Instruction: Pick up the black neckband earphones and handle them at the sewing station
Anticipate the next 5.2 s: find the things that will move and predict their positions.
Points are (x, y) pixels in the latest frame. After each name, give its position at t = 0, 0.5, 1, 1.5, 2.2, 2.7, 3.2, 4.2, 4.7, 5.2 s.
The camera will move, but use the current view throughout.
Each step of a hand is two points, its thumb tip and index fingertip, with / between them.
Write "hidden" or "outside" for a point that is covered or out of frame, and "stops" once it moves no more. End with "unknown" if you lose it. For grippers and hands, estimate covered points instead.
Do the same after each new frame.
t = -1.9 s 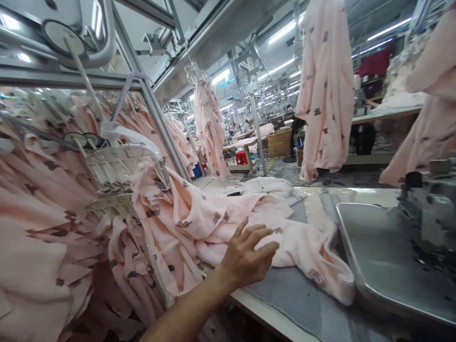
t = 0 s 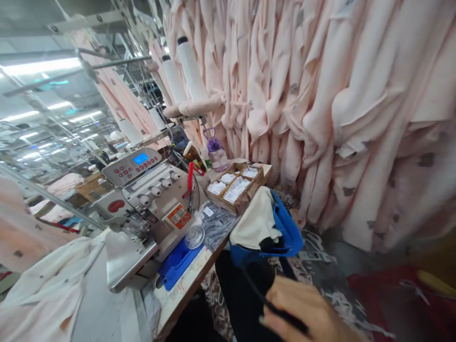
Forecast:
black neckband earphones: (265, 299) (251, 323) outside outside outside outside outside outside outside outside

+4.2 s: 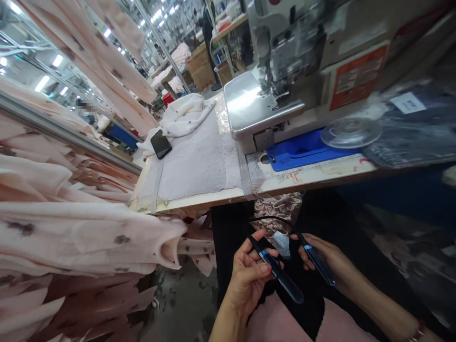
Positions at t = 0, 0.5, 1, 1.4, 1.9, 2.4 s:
black neckband earphones: (291, 258) (291, 258) (289, 260) (288, 260) (290, 263) (293, 267)
left hand: (272, 267)/(262, 232) (272, 266)/(263, 231) (271, 271)/(261, 235) (271, 270)/(261, 235) (273, 273)/(262, 237) (283, 295)/(269, 244)

